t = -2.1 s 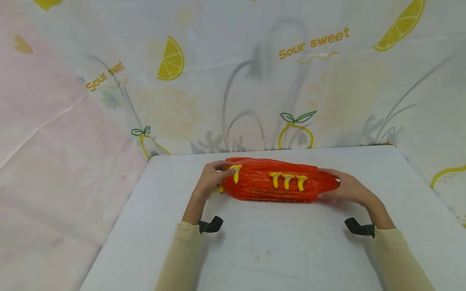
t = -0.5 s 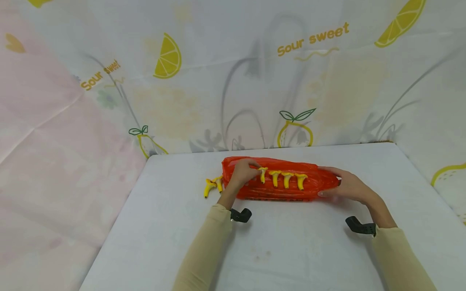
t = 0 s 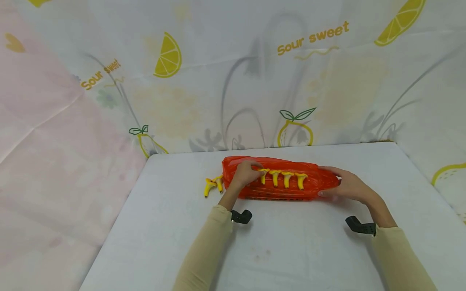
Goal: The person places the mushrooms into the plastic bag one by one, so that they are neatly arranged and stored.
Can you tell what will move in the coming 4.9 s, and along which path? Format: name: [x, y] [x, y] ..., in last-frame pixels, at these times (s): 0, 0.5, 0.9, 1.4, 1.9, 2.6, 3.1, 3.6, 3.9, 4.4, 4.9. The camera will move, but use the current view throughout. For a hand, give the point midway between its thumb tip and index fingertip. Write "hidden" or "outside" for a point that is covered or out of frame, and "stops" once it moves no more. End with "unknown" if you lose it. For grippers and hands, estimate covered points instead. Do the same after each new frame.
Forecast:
small yellow toy mushroom: [208, 187] [208, 187] [208, 187] [208, 187] [208, 187] [207, 187] [207, 186] [205, 184] [207, 179] [223, 171] [238, 168]
left hand: [260, 170] [253, 169] [238, 168] [225, 172] [216, 178] [208, 184] [203, 184] [200, 180] [203, 177] [217, 168] [232, 165]

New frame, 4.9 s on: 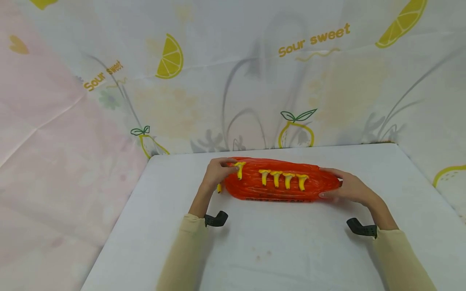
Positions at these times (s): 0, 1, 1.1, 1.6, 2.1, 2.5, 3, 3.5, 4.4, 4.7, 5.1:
small yellow toy mushroom: [240, 169] [253, 174] [253, 174] [255, 175] [252, 177] [252, 176] [252, 176] [256, 173] stops
left hand: [233, 166] [249, 170] [249, 170] [251, 171] [248, 169] [245, 170] [244, 171] [248, 168] [252, 169] [249, 169] [238, 171]

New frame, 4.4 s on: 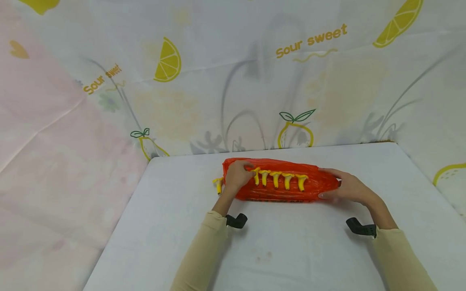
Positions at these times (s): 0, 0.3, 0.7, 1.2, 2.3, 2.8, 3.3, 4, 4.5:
small yellow toy mushroom: [218, 185] [218, 185] [218, 185] [218, 185] [219, 185] [215, 183] [216, 177] [239, 170] [247, 172]
left hand: [251, 170] [248, 170] [237, 172] [224, 173] [213, 181] [209, 180] [209, 174] [232, 167] [241, 169]

